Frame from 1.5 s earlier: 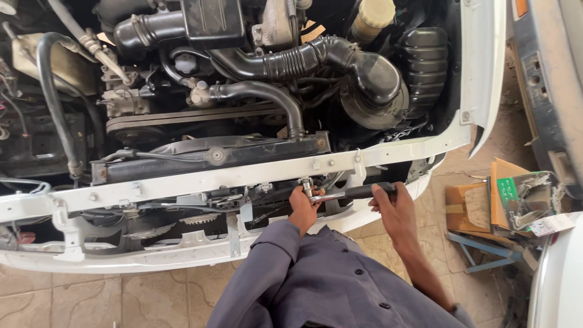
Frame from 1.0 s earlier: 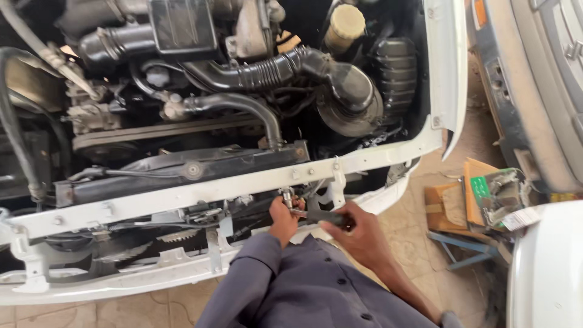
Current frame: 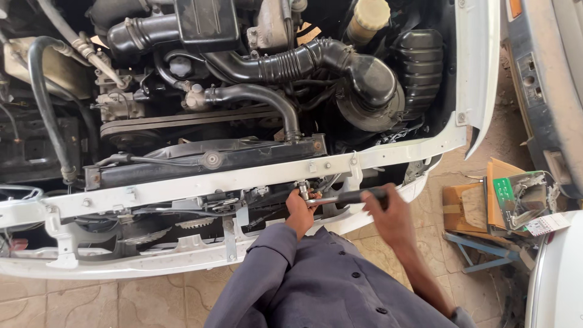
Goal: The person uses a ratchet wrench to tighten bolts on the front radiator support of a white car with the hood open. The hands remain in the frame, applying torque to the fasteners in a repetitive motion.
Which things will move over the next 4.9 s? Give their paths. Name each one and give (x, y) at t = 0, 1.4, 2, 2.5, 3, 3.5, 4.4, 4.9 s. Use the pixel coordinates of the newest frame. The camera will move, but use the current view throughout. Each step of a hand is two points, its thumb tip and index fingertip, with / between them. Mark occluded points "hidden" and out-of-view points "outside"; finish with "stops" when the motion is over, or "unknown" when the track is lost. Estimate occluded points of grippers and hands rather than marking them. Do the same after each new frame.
right hand: (360, 195)/(366, 197) (359, 193)/(367, 198) (371, 200)/(375, 202) (372, 191)/(376, 197) (364, 200)/(373, 204) (384, 192)/(384, 197) (363, 206)/(372, 206) (369, 191)/(374, 194)

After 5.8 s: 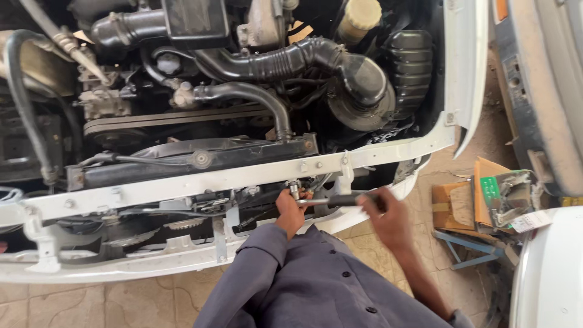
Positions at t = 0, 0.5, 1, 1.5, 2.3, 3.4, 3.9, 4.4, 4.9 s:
right hand: (360, 200)/(366, 200) (360, 194)/(365, 195) (367, 195)/(371, 195) (357, 203)/(362, 202) (368, 187)/(370, 192) (369, 194)/(371, 196) (368, 191)/(372, 193) (354, 206)/(364, 206) (365, 191)/(373, 193)

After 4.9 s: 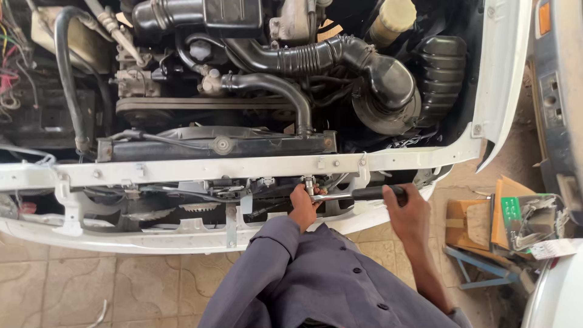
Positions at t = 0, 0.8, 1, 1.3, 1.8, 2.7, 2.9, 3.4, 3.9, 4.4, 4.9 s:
ratchet wrench with black grip: (357, 194) (358, 197) (340, 200) (348, 198) (358, 195) (345, 202) (358, 196) (344, 203) (350, 196) (357, 196) (345, 202)
right hand: (381, 191)/(389, 194) (386, 192)/(388, 196) (364, 203)/(375, 205) (373, 199)/(383, 207) (384, 192)/(390, 202) (371, 205)/(379, 209) (384, 191)/(391, 198) (369, 208)/(380, 209) (375, 198)/(384, 200) (383, 194)/(392, 198) (370, 204)/(380, 207)

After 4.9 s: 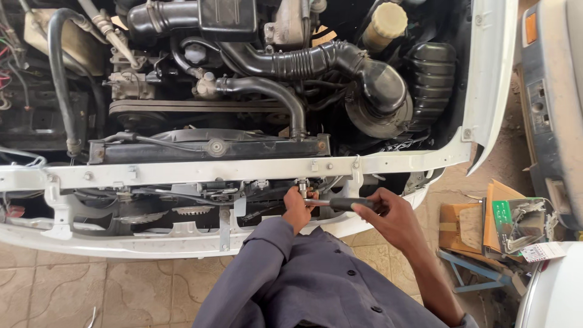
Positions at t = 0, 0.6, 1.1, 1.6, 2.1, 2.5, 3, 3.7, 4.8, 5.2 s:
ratchet wrench with black grip: (339, 204) (351, 202) (340, 206) (354, 198) (342, 204) (340, 208) (351, 201) (350, 201) (342, 203) (346, 204)
right hand: (363, 206)/(373, 208) (376, 201)/(384, 209) (366, 207)/(378, 214) (381, 192)/(384, 197) (363, 205)/(372, 208) (367, 213)/(374, 214) (377, 198)/(380, 205) (376, 200)/(379, 204) (367, 196)/(373, 202) (368, 197)/(374, 204)

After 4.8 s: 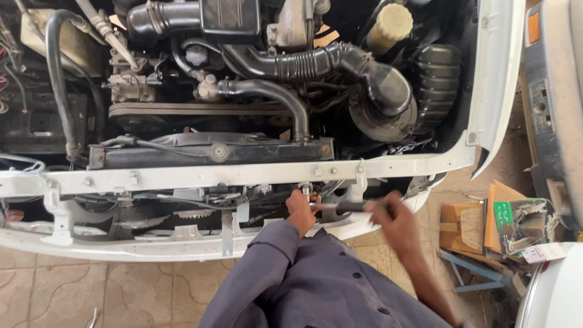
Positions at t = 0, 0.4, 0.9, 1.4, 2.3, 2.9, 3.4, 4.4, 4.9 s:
ratchet wrench with black grip: (344, 207) (348, 208) (355, 207) (341, 217) (354, 207) (343, 215) (358, 208) (327, 226) (313, 211)
left hand: (300, 193)/(311, 192) (299, 192)/(310, 192) (301, 193)/(312, 194) (299, 193)/(311, 194) (300, 193)/(309, 193) (299, 194)/(310, 195) (303, 194)/(314, 194) (283, 194)/(295, 202) (271, 192)/(281, 190)
right hand: (371, 201)/(377, 207) (372, 202)/(377, 209) (379, 201)/(384, 207) (366, 221)/(376, 223) (381, 204)/(387, 207) (368, 213)/(375, 216) (386, 206)/(390, 210) (350, 236)/(360, 240) (331, 217)/(340, 222)

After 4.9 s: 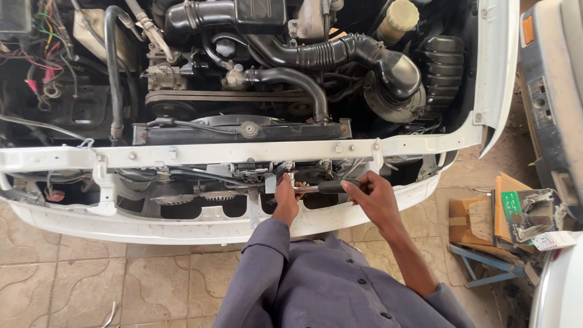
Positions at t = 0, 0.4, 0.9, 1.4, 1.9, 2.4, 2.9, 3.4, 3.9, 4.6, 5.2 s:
left hand: (285, 174)/(294, 172) (282, 171)/(292, 174) (277, 181)/(288, 183) (276, 182)/(279, 184) (276, 181)/(277, 182) (276, 181)/(281, 183) (277, 182)/(278, 183) (279, 181)/(280, 183) (278, 180)/(280, 183) (274, 178)/(279, 180) (276, 178)/(273, 184)
right hand: (345, 184)/(353, 190) (341, 185)/(351, 190) (345, 188)/(355, 192) (344, 186)/(355, 187) (344, 185)/(355, 184) (347, 185)/(355, 186) (355, 180)/(362, 184) (355, 183)/(363, 184) (347, 190)/(352, 187) (339, 190)/(346, 189) (348, 175)/(352, 175)

